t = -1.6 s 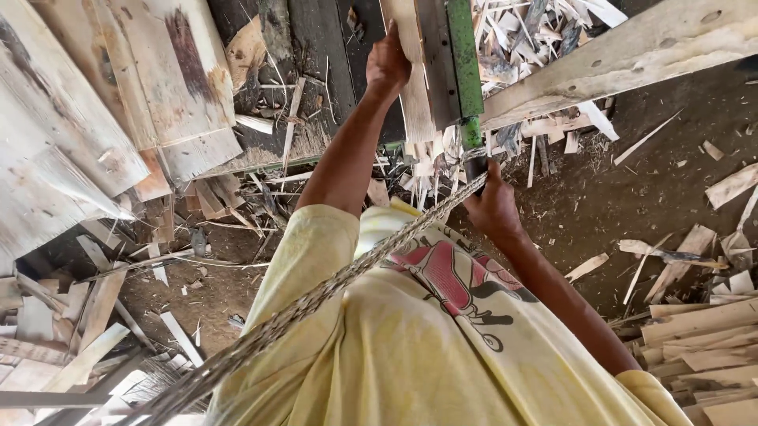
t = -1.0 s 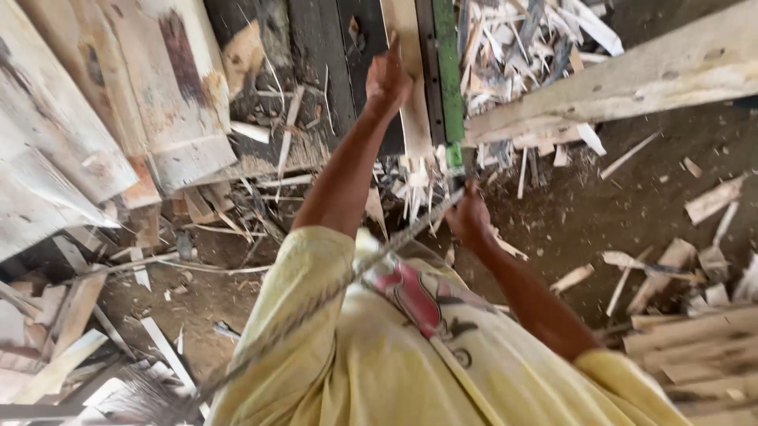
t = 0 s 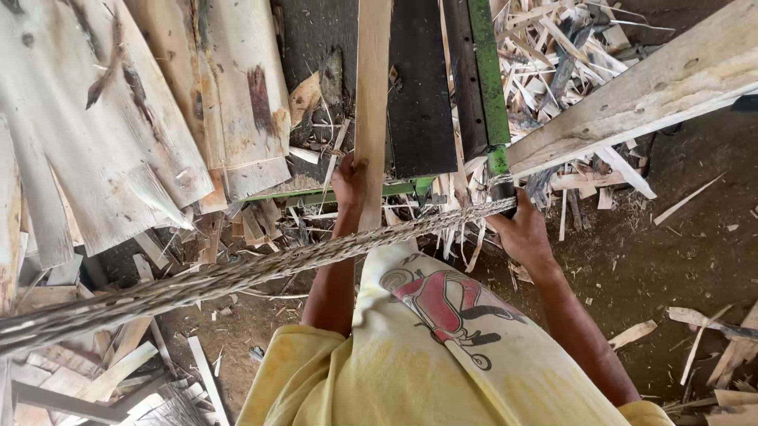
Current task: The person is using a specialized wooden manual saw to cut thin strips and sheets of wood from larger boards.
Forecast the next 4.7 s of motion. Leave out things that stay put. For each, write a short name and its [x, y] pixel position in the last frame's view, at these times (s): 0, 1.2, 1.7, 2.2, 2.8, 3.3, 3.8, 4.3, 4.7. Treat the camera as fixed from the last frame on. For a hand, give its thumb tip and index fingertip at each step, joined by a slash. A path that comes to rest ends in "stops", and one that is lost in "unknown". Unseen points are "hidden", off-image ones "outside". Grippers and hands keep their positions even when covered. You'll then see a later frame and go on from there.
green cutter blade lever with black handle: [488, 83] [503, 82] [505, 70] [496, 71] [515, 77] [497, 60] stops
long narrow wood strip: [372, 95] [200, 132] [238, 127] [238, 115] [270, 116] [180, 126] [227, 101] stops
wider wood strip with knots: hidden hidden hidden hidden hidden hidden [453, 92] [496, 53] [577, 63]
left hand: [366, 160]/[361, 155] [178, 214]/[167, 195] [270, 102]/[285, 98] [242, 120]/[252, 114] [253, 211]/[229, 196] [215, 201]/[200, 186] [357, 204]/[341, 190] [367, 201]/[358, 190] [437, 162]/[431, 142]
right hand: [489, 214]/[503, 198] [497, 205]/[504, 198] [507, 213]/[524, 192] [500, 216]/[519, 196] [508, 212]/[519, 197] [508, 178]/[475, 165] [453, 162]/[443, 162] [507, 118]/[505, 118] [603, 152]/[592, 154]

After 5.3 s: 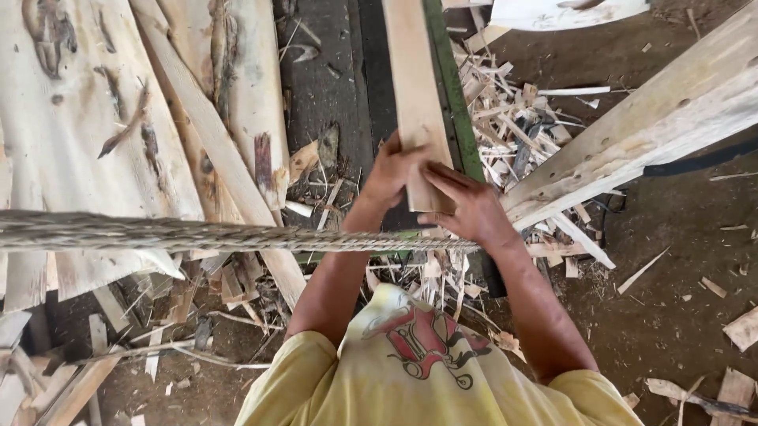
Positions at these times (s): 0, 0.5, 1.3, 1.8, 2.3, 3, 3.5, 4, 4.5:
green cutter blade lever with black handle: [459, 124] [482, 114] [471, 126] [478, 120] [474, 120] [469, 133] [486, 128] [478, 143] [514, 142]
wider wood strip with knots: [417, 95] [377, 113] [339, 171] [337, 165] [329, 163] [299, 157] [299, 145] [292, 155] [395, 169]
left hand: [422, 147]/[422, 127] [353, 182]/[355, 170] [304, 248]/[307, 243] [331, 229]/[349, 226] [318, 236]/[329, 232] [263, 193]/[267, 198] [257, 168]/[257, 165] [262, 187]/[264, 183] [391, 198]/[388, 189]
right hand: [426, 203]/[433, 166] [514, 218]/[512, 200] [480, 252]/[500, 198] [496, 251]/[514, 196] [484, 257]/[509, 200] [475, 250]/[486, 214] [500, 217]/[497, 205] [491, 245]/[495, 217] [516, 247]/[521, 226]

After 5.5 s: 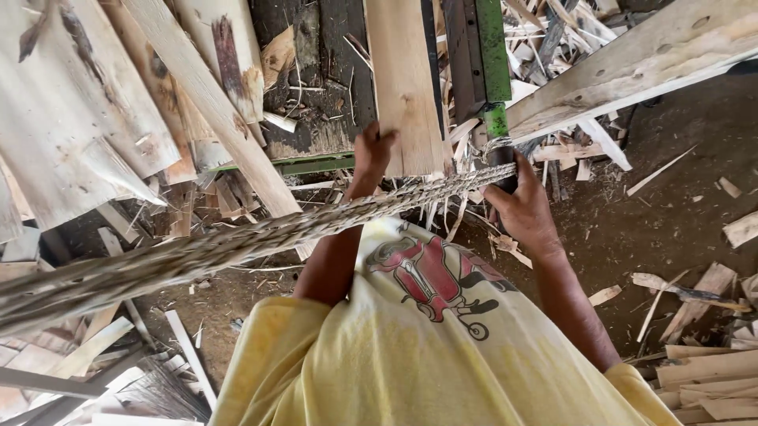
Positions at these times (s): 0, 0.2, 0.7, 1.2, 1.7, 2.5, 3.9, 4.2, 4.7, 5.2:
green cutter blade lever with black handle: [490, 59] [493, 55] [480, 70] [467, 82] [467, 73] [473, 57] [481, 57] [466, 72] [463, 72] [457, 76]
wider wood strip with knots: [403, 77] [410, 66] [414, 73] [417, 74] [348, 76] [343, 62] [416, 65] [413, 72] stops
left hand: [398, 131]/[394, 134] [404, 110]/[398, 111] [409, 99]/[400, 95] [407, 91]/[403, 90] [346, 126]/[329, 112] [337, 106]/[346, 113] [407, 100]/[391, 65] [401, 99]/[392, 66] [403, 102]/[386, 71] [397, 99]/[388, 66]
right hand: [487, 188]/[491, 164] [491, 181]/[481, 187] [480, 191]/[493, 162] [469, 198]/[479, 174] [472, 196]/[482, 170] [474, 192]/[486, 170] [483, 181]/[495, 155] [471, 195]/[485, 165] [470, 195]/[479, 167] [461, 196]/[474, 167]

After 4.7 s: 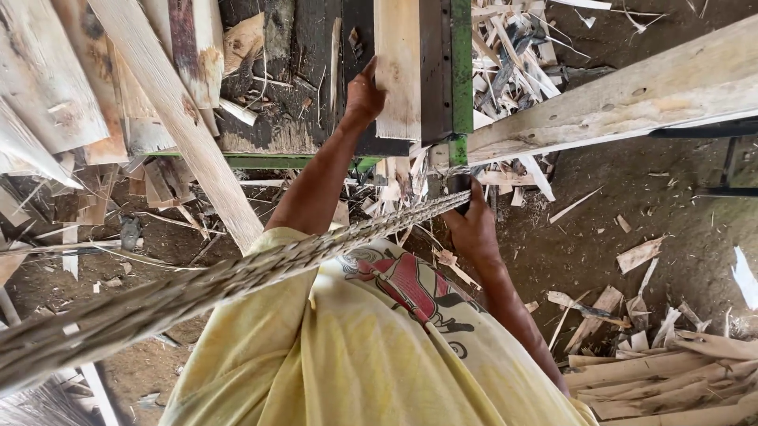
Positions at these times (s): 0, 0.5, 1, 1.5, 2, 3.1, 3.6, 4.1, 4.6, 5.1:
green cutter blade lever with black handle: [461, 77] [458, 78] [429, 83] [434, 87] [437, 110] [482, 108] [456, 101] [440, 104] [443, 107] [456, 109]
wider wood strip with knots: [398, 65] [395, 62] [393, 68] [383, 63] [368, 82] [394, 75] [400, 68] [400, 70] [404, 79] [406, 82]
left hand: [385, 91]/[373, 53] [379, 86]/[375, 48] [377, 89]/[380, 52] [366, 105]/[364, 80] [349, 127]/[345, 119] [390, 93]/[369, 63] [394, 86]/[374, 43] [395, 83]/[375, 42] [393, 82]/[376, 43] [394, 73]/[382, 43]
right hand: [446, 206]/[459, 178] [436, 205]/[452, 176] [413, 210]/[432, 189] [430, 218]/[442, 196] [438, 222]/[449, 197] [456, 210]/[469, 187] [450, 227]/[455, 198] [441, 224]/[453, 196] [448, 226]/[461, 198] [456, 213]/[470, 195]

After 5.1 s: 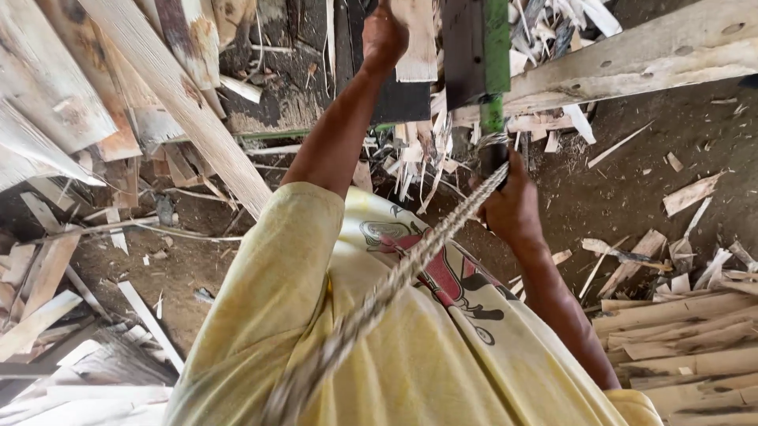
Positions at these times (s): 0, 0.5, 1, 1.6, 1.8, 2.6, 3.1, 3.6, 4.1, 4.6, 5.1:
green cutter blade lever with black handle: [493, 53] [474, 43] [468, 44] [464, 50] [462, 58] [401, 189] [358, 283] stops
long narrow wood strip: [175, 83] [175, 83] [175, 83] [175, 83] [175, 83] [175, 83] [175, 83] [197, 27] outside [215, 43] [290, 57]
wider wood strip with knots: [416, 35] [407, 30] [408, 26] [401, 25] [377, 34] [197, 110] [80, 141] [116, 152] [73, 99] [91, 100] [163, 129]
left hand: [402, 27]/outside [394, 18]/outside [394, 21]/outside [389, 21]/outside [365, 36]/[361, 10] [251, 123]/[263, 123] [191, 178]/[196, 186] [262, 173]/[256, 163] [260, 124]/[263, 117] [224, 132]/[202, 119] [235, 140]/[188, 109]
right hand: [480, 176]/[494, 155] [471, 189]/[487, 164] [466, 177]/[478, 158] [441, 176]/[462, 155] [456, 184]/[463, 161] [461, 204]/[470, 181] [358, 208]/[353, 195] [308, 204]/[299, 188] [333, 199]/[320, 173] [338, 192]/[335, 196] [332, 168]/[348, 166]

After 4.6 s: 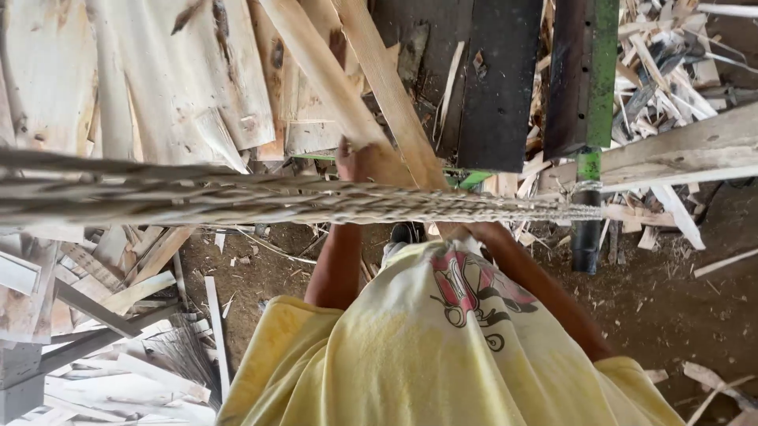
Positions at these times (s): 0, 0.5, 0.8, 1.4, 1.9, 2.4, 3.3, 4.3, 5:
long narrow wood strip: [381, 77] [430, 94] [442, 100] [405, 75] outside outside [254, 61] [241, 128] [327, 110]
wider wood strip with knots: [326, 77] [366, 98] [373, 105] [333, 60] stops
left hand: [369, 142]/[354, 133] [378, 147]/[350, 121] [391, 143]/[378, 129] [405, 97]/[405, 71] outside [384, 13]/[376, 30] [181, 33]/[164, 38] [181, 109]/[168, 102] [322, 105]/[314, 100]
right hand: [449, 207]/[443, 212] [447, 185]/[459, 189] [455, 161]/[450, 143] [456, 206]/[455, 191] [461, 214]/[462, 212] [435, 217]/[437, 204] [408, 128]/[426, 115] [444, 158]/[459, 160] [587, 130]/[563, 127]

